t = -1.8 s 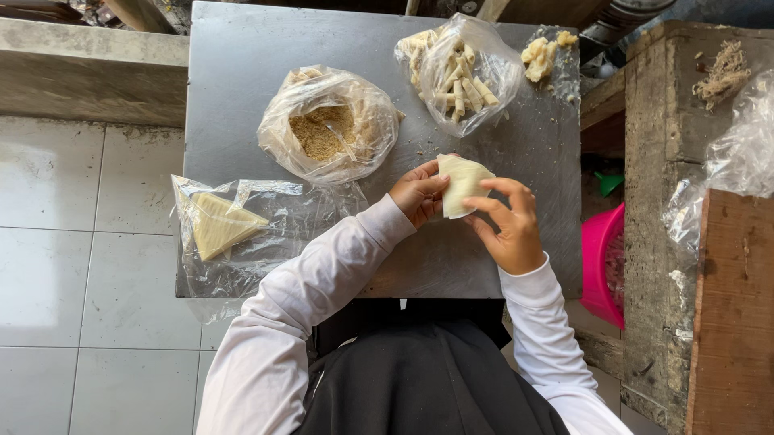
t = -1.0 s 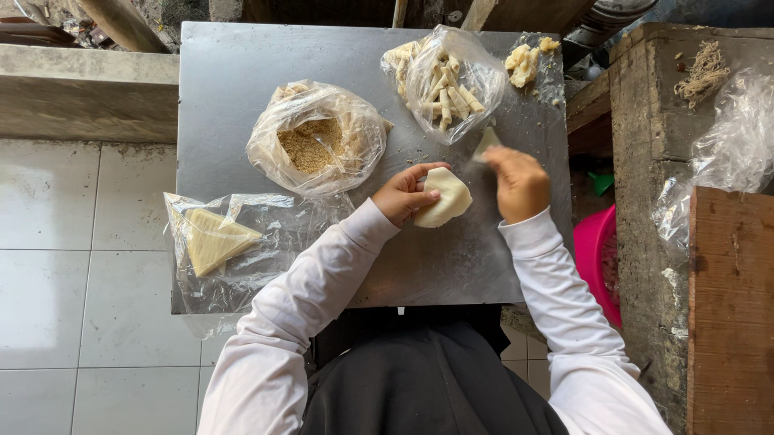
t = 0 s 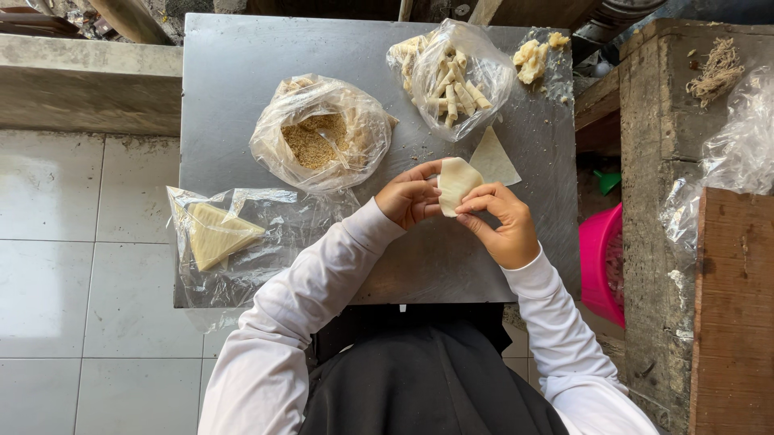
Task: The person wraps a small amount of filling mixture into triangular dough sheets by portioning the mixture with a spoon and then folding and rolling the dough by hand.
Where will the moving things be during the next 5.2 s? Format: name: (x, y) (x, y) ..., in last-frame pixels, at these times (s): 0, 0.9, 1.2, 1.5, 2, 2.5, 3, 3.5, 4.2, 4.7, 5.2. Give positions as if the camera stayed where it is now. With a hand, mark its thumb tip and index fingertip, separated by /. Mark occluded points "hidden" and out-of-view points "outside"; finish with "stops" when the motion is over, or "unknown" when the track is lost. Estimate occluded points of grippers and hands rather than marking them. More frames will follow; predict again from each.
triangular dough sheet: (458, 185) (468, 208) (499, 181) (538, 225) (483, 182) (483, 171) (483, 170) (483, 171) (493, 160) (493, 160) hidden
triangular dough sheet: hidden hidden hidden (457, 183) (427, 161) (429, 165) (432, 168) (436, 171) (455, 182) (548, 150) (490, 164)
left hand: (434, 190)/(453, 164) (450, 198)/(469, 188) (443, 181)/(454, 164) (432, 162)/(449, 155) (426, 165)/(426, 136) (430, 167)/(429, 139) (431, 172)/(433, 143) (436, 175)/(439, 145) (446, 191)/(445, 150) (446, 195)/(447, 152) (441, 191)/(443, 147)
right hand: (459, 217)/(462, 209) (484, 207)/(493, 199) (544, 178)/(548, 175) (553, 211)/(560, 198) (487, 160)/(487, 159) (495, 146)/(500, 147) (495, 145)/(500, 146) (489, 146)/(501, 144) (463, 211)/(466, 191) (564, 143)/(564, 136) (499, 192)/(493, 180)

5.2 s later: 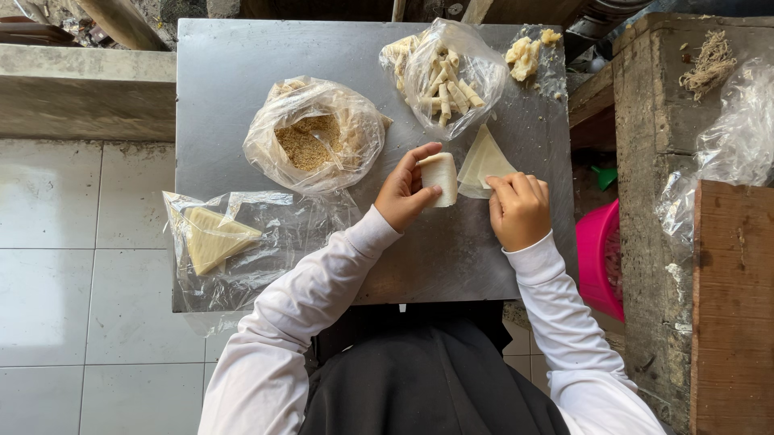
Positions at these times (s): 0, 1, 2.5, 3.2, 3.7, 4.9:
triangular dough sheet: (439, 179) (447, 190) (495, 177) (491, 178) hidden hidden
triangular dough sheet: hidden hidden (446, 183) (457, 191) (490, 181) (490, 178)
left hand: (437, 191)/(439, 147) (443, 193)/(448, 157) (437, 201)/(445, 152) (445, 209)/(458, 157) (475, 206)/(486, 164) (484, 225)/(486, 183)
right hand: (495, 191)/(489, 180) (453, 226)/(464, 196) (493, 200)/(486, 194) (483, 213)/(490, 187) (506, 185)/(508, 173) (552, 99)/(533, 100)

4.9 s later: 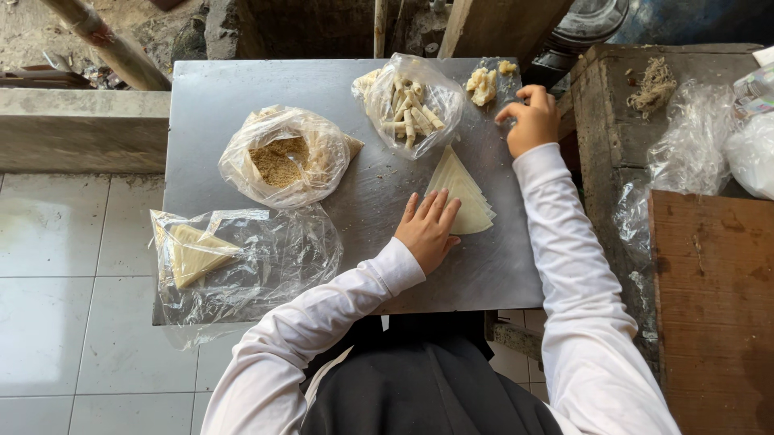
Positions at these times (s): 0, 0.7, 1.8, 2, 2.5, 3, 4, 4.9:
small clear plastic spoon: hidden hidden hidden hidden hidden hidden (284, 157) (381, 148)
left hand: (457, 239)/(456, 198) (458, 243)/(453, 201) (461, 242)/(454, 200) (462, 242)/(455, 200) (461, 242)/(455, 198) (461, 242)/(456, 200) (411, 303)/(411, 264) (400, 275)/(398, 245)
right hand: (518, 118)/(500, 119) (493, 151)/(475, 143) (487, 174)/(462, 167) (487, 180)/(452, 180) (489, 134)/(446, 145) (487, 141)/(462, 131) (299, 146)/(301, 145) (433, 132)/(422, 135)

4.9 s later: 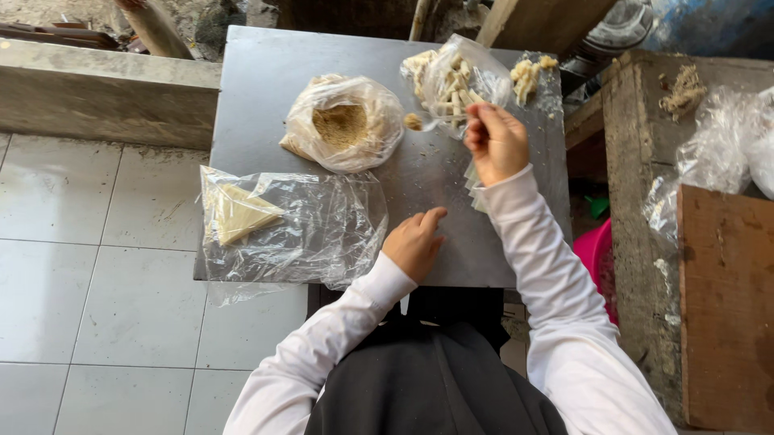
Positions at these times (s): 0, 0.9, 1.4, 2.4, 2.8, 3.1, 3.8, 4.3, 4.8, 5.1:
triangular dough sheet: (474, 181) (474, 181) (474, 181) (491, 173) (491, 171) stops
small clear plastic spoon: (433, 121) (523, 194) (482, 134) hidden hidden hidden hidden hidden hidden hidden
left hand: (441, 241)/(443, 212) (486, 202)/(487, 179) (489, 202)/(492, 183) (497, 197)/(500, 175) (493, 196)/(502, 180) (489, 200)/(502, 181) (491, 198)/(503, 179) (496, 188)/(494, 163) (494, 186)/(495, 173) (497, 184)/(502, 171)
right hand: (485, 108)/(474, 111) (569, 188)/(559, 189) (540, 139)/(521, 136) (522, 206)/(529, 205) (517, 206)/(528, 201) (516, 197)/(522, 197) (504, 210)/(505, 197) (504, 191)/(510, 182) stops

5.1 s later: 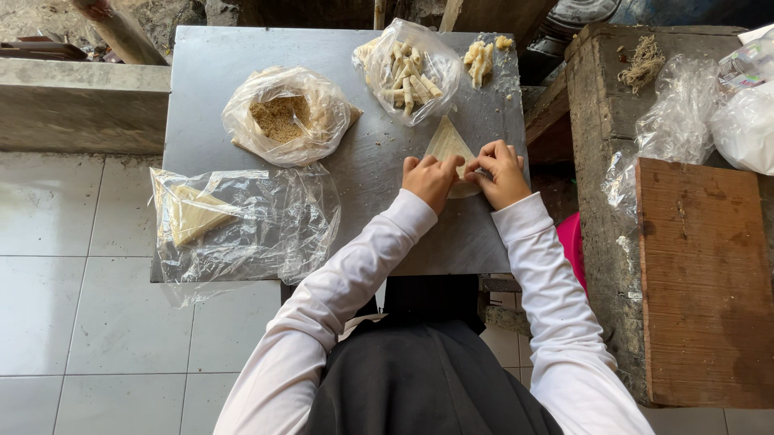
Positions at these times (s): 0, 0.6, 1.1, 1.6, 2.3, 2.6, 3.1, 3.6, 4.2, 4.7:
triangular dough sheet: (452, 156) (453, 160) (452, 159) (443, 153) (452, 127) hidden hidden hidden hidden hidden
small clear plastic spoon: hidden hidden hidden hidden hidden hidden (309, 143) (293, 105) (322, 109) (437, 115)
left hand: (456, 174)/(460, 161) (448, 175)/(452, 159) (449, 168)/(449, 152) (450, 174)/(430, 133) (441, 183)/(427, 133) (442, 192)/(430, 147) (447, 201)/(450, 182) (451, 200)/(449, 179) (452, 198)/(445, 177) (447, 201)/(438, 165)
right hand: (467, 181)/(469, 174) (464, 175)/(469, 167) (460, 170)/(466, 162) (453, 141)/(467, 133) (461, 129)/(464, 123) (437, 57)/(447, 44) (315, 158)/(298, 148) (283, 96)/(276, 95) (349, 78)/(333, 92) (487, 96)/(470, 100)

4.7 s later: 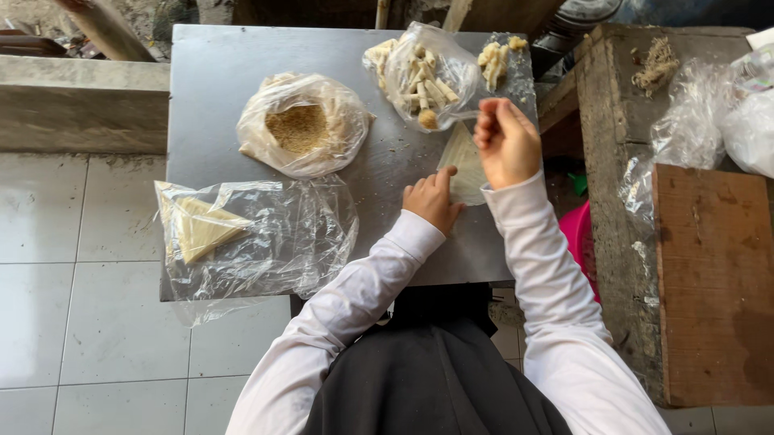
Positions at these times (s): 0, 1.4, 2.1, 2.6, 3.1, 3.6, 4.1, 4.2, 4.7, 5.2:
small clear plastic spoon: (447, 117) (467, 128) (303, 133) stops
left hand: (460, 207)/(452, 170) (463, 192)/(465, 158) (456, 196)/(464, 166) (466, 197)/(476, 176) (467, 184)/(473, 164) (461, 178)/(466, 158) (465, 179)/(453, 157) (461, 175)/(461, 157) (461, 172)/(459, 154) (459, 166)/(457, 152)
right hand: (506, 101)/(489, 106) (535, 122)/(511, 123) (496, 176)/(503, 161) (493, 188)/(496, 182) (477, 195)/(478, 185) (473, 181)/(478, 174) (469, 177)/(478, 171) (470, 179)/(477, 172) (470, 175)/(476, 168) (470, 170)/(474, 163)

